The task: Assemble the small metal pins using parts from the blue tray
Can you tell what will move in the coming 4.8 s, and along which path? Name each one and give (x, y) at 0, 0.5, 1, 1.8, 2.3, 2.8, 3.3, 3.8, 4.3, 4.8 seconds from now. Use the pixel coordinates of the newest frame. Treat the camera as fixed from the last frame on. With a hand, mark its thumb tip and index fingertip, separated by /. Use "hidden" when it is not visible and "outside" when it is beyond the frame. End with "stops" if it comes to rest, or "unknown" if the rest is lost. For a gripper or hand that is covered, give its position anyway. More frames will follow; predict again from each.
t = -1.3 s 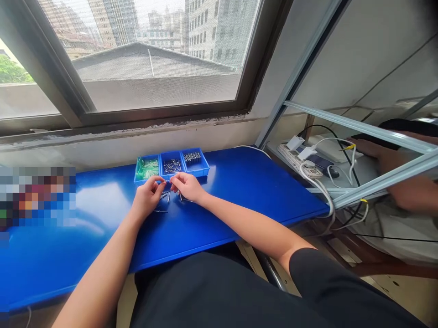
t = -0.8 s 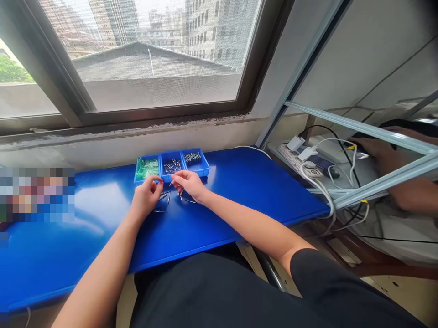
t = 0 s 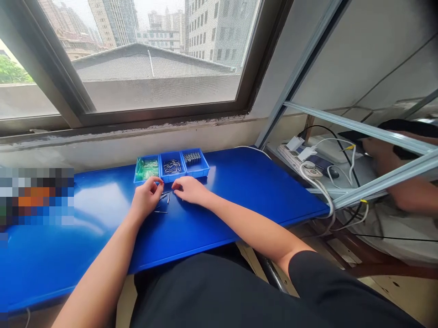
right hand: (175, 192)/(172, 191) (173, 189)/(169, 183) (171, 187)/(166, 178) (170, 182)/(171, 181) (174, 191)/(167, 188) (174, 188)/(168, 188) (173, 190)/(169, 188) (174, 183)/(169, 185) (170, 184)/(170, 184) (171, 183)/(166, 181)

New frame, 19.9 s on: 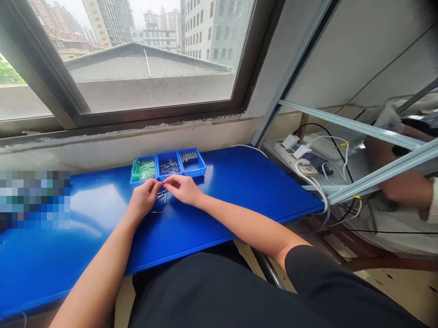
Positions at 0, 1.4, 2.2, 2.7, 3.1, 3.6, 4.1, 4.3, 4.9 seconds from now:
right hand: (164, 187)/(163, 185) (165, 182)/(167, 184) (165, 179)/(169, 194) (164, 181)/(167, 189) (164, 182)/(167, 187) (164, 179)/(168, 192) (164, 184)/(166, 189) (163, 182)/(168, 191) (164, 179)/(169, 194)

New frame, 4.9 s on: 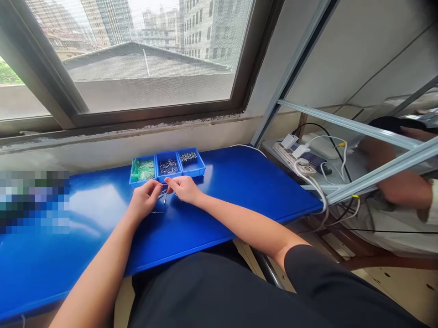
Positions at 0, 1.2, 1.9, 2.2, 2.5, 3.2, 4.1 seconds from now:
right hand: (163, 180)/(168, 194) (164, 184)/(164, 179) stops

